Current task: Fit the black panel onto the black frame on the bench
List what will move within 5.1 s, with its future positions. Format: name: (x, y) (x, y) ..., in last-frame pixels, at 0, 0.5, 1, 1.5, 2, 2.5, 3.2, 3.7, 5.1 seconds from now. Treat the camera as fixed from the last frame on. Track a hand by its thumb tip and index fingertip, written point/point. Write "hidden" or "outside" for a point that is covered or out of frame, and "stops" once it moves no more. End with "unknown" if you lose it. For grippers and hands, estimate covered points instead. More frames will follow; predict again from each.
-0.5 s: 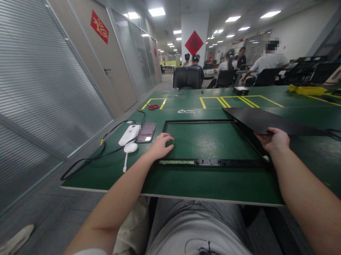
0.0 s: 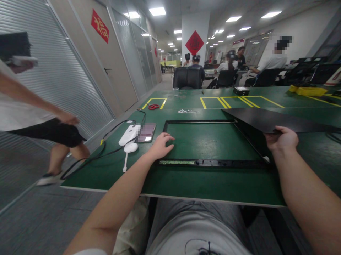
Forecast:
flat black panel: (272, 120) (245, 116) (219, 128) (199, 129) (202, 132) (204, 133) (206, 135) stops
left hand: (173, 145)/(175, 141) (167, 131)/(167, 131) (161, 131)/(163, 128) (158, 129)/(158, 124) (160, 131)/(159, 128) (163, 132)/(160, 129) (166, 136)/(163, 133) (169, 138)/(165, 135) (167, 139)/(166, 132)
right hand: (274, 128)/(278, 126) (283, 126)/(288, 123) (269, 129)/(263, 122) (251, 134)/(245, 131) (251, 132)/(248, 131) (252, 130)/(249, 130) (254, 129)/(251, 130) (250, 133)/(248, 133) (251, 137)/(248, 137)

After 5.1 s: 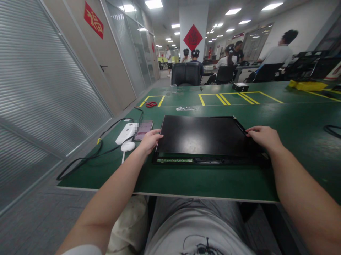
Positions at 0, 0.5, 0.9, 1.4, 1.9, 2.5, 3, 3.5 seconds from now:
left hand: (164, 137)/(163, 130) (164, 137)/(164, 132) (164, 141)/(164, 140) (165, 141)/(165, 140) (165, 140)/(164, 132) (173, 157)/(177, 148) (168, 158)/(175, 146) (168, 158)/(176, 147)

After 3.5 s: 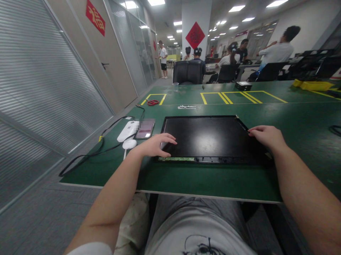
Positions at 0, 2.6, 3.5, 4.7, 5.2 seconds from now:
flat black panel: (206, 135) (205, 132) (206, 132) (206, 122) (214, 122)
left hand: (170, 156)/(178, 146) (166, 128)/(164, 125) (169, 135)/(165, 126) (161, 125)/(159, 114) (154, 120)/(162, 120)

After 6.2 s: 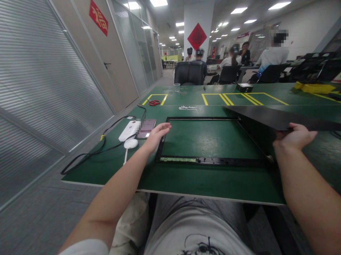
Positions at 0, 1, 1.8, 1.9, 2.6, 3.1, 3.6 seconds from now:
flat black panel: (255, 114) (274, 119) (250, 116) (247, 115) (220, 123) (202, 127) (203, 129)
left hand: (169, 129)/(170, 125) (177, 140)/(176, 133) (174, 137)/(173, 131) (173, 135)/(171, 130) (162, 127)/(165, 126) (159, 126)/(158, 121) (163, 130)/(161, 125)

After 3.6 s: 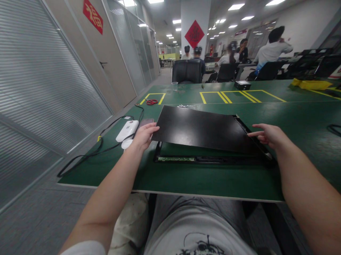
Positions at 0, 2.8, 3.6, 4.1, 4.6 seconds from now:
flat black panel: (201, 127) (205, 132) (206, 134) stops
left hand: (160, 129)/(158, 125) (166, 133)/(164, 128) (165, 135)/(165, 136) (165, 138)/(165, 139) (165, 139)/(165, 139)

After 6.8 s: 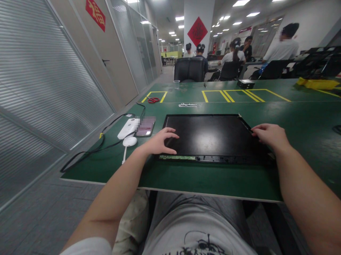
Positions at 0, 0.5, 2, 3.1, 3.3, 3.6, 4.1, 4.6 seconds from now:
left hand: (175, 154)/(179, 139) (175, 154)/(179, 142) (172, 152)/(176, 139) (161, 137)/(168, 126) (163, 134)/(168, 122) (164, 131)/(164, 122) (166, 128)/(162, 121) (168, 126)/(165, 122)

